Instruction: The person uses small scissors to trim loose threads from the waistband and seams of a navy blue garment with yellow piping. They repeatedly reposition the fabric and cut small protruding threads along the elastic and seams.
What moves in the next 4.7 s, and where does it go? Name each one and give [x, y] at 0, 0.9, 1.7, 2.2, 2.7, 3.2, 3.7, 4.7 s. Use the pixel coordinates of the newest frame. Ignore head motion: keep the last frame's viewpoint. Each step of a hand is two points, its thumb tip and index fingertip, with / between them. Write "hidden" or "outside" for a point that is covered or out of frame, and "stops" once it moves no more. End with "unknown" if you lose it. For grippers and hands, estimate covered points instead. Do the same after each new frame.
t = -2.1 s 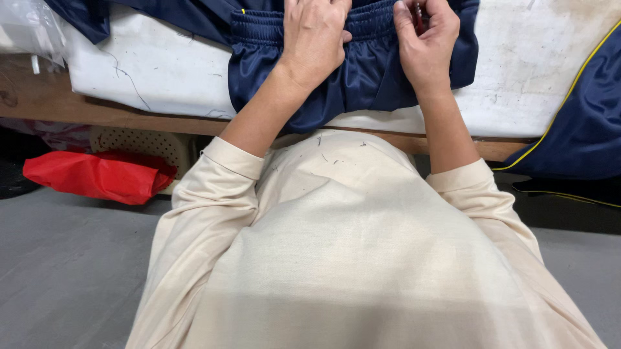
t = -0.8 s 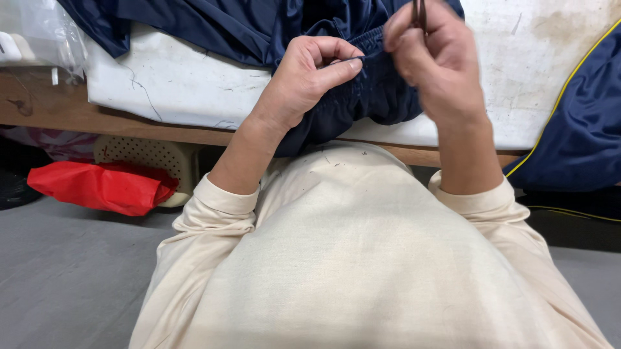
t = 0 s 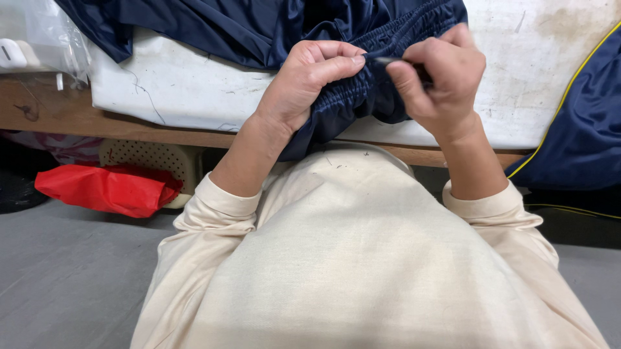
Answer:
navy track pants with yellow piping: [335, 24] [335, 27] [368, 29] [363, 27] [335, 12] [329, 11] [328, 19] outside
small red-handled thread snips: [398, 63] [436, 49] [400, 84] [396, 78] [432, 47] [440, 13] [388, 70] [390, 81]
left hand: [360, 63]/[369, 61] [360, 57]/[367, 64] [356, 79]/[357, 41] [353, 77]/[351, 47] [352, 69]/[358, 47] [352, 66]/[360, 49] [356, 64]/[363, 57] [356, 52]/[368, 51]
right hand: [383, 61]/[405, 64] [399, 68]/[420, 34] [364, 78]/[377, 70] [366, 70]/[378, 75] [392, 50]/[400, 59] [419, 27]/[417, 38] [375, 75]/[397, 67] [366, 76]/[383, 45]

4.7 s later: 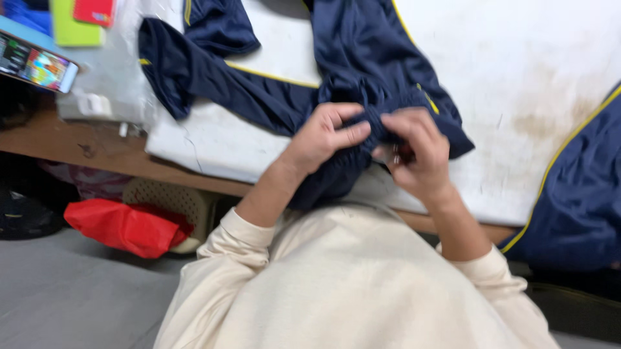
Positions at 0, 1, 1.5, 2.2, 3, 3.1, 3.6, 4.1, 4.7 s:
navy track pants with yellow piping: [354, 82] [358, 87] [380, 115] [368, 113] [368, 111] [371, 112] [354, 99] [353, 97] [349, 98]
small red-handled thread snips: [396, 153] [448, 130] [438, 116] [407, 160] [402, 130] [395, 145] [390, 142] [398, 132] [455, 94]
left hand: [369, 129]/[378, 129] [360, 136]/[376, 110] [367, 153]/[374, 118] [346, 112]/[365, 100] [368, 134]/[362, 102] [366, 131]/[368, 107] [362, 129]/[369, 107] [360, 128]/[369, 106] [358, 127]/[363, 109]
right hand: [376, 147]/[391, 125] [412, 120]/[418, 118] [410, 136]/[416, 121] [379, 148]/[384, 140] [394, 130]/[408, 127] [383, 144]/[400, 141] [375, 137]/[394, 144] [390, 135]/[400, 140] [451, 83]/[455, 92]

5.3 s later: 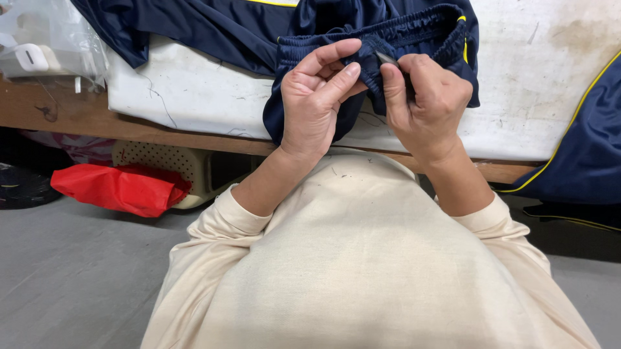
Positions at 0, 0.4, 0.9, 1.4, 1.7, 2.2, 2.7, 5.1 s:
navy track pants with yellow piping: [344, 24] [347, 23] [345, 26] [345, 25] [342, 25] [342, 28] [346, 27] outside
small red-handled thread snips: [396, 66] [392, 73] [471, 25] [398, 64] [395, 64] [393, 66] [394, 63] [471, 83]
left hand: [353, 66]/[357, 44] [363, 71]/[360, 45] [362, 63]/[355, 45] [374, 72]/[368, 43] [369, 70]/[361, 46] [366, 65]/[363, 52] [369, 68]/[363, 56] outside
right hand: [383, 60]/[397, 70] [381, 58]/[386, 56] [444, 15]/[444, 33] [387, 64]/[407, 67] [386, 61]/[399, 72] [386, 68]/[404, 71] [396, 58]/[401, 73] [458, 86]/[458, 71]

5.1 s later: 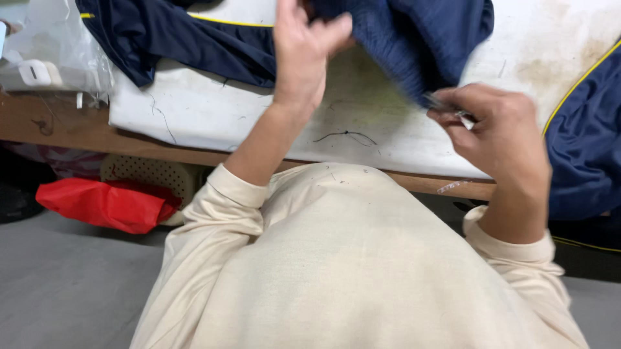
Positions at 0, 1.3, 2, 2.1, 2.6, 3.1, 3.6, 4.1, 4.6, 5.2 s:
navy track pants with yellow piping: [378, 24] [338, 29] [340, 22] [337, 21] [337, 22] [340, 22] stops
small red-handled thread snips: [452, 109] [358, 71] [376, 70] [374, 69] [374, 66] [376, 67] [400, 66] [420, 38] [387, 63] [394, 64]
left hand: [344, 15]/outside [360, 83]/[351, 47] [353, 67]/[351, 37] [352, 67]/[351, 36] [359, 68]/[357, 35] [358, 69]/[354, 36] [361, 76]/[359, 40] [362, 60]/[360, 38] [368, 66]/[366, 35] [372, 68]/[369, 37]
right hand: [441, 111]/[441, 98] [367, 53]/[370, 56] [363, 71]/[381, 70] [362, 70]/[379, 71] [366, 65]/[382, 73] [370, 65]/[385, 74] [376, 56]/[394, 52] [410, 48]/[404, 48] [381, 62]/[396, 67] [385, 62]/[395, 71]

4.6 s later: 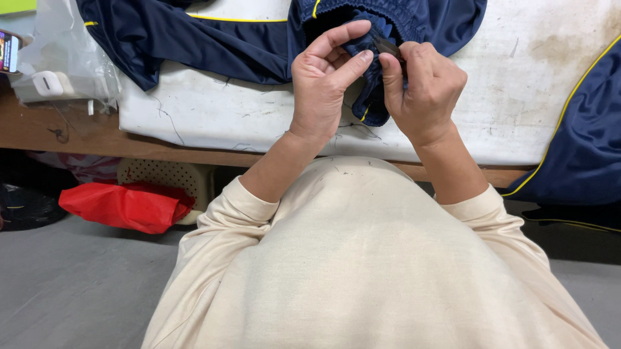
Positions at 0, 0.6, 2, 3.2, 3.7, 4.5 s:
navy track pants with yellow piping: [344, 12] [342, 14] [342, 11] [343, 12] [345, 14] [361, 15]
small red-handled thread snips: [390, 50] [397, 51] [400, 59] [412, 47] [410, 52] [406, 60]
left hand: [371, 55]/[367, 23] [375, 56]/[369, 25] [361, 55]/[356, 24] [377, 65]/[363, 30] [374, 69]/[369, 35] [359, 53]/[347, 8]
right hand: [384, 50]/[400, 54] [388, 49]/[399, 58] [388, 59]/[408, 64] [394, 47]/[411, 53] outside [383, 58]/[403, 51]

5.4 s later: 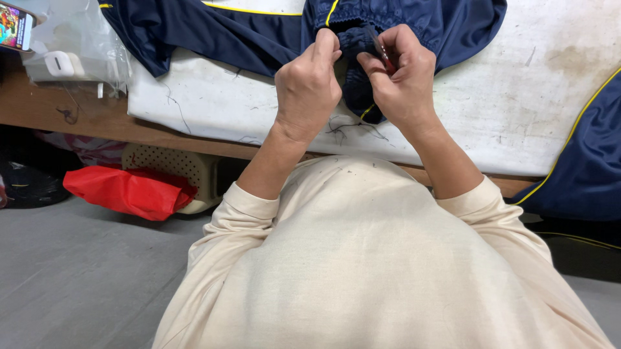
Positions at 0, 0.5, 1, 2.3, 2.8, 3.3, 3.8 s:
navy track pants with yellow piping: [354, 19] [352, 19] [353, 18] [371, 30] [376, 32] [378, 30] [378, 36]
small red-handled thread snips: [382, 52] [382, 49] [366, 59] [496, 18] [400, 78] [404, 72] [415, 64]
left hand: [337, 46]/[332, 52] [338, 38]/[338, 46] [340, 41]/[340, 49] [378, 79]/[360, 17] [379, 81]/[362, 19] [383, 81]/[368, 18] [384, 85]/[370, 22]
right hand: [366, 53]/[381, 57] [367, 52]/[383, 43] [353, 59]/[375, 52] outside/[450, 21] [410, 67]/[401, 87] [417, 61]/[405, 84] [431, 57]/[413, 83]

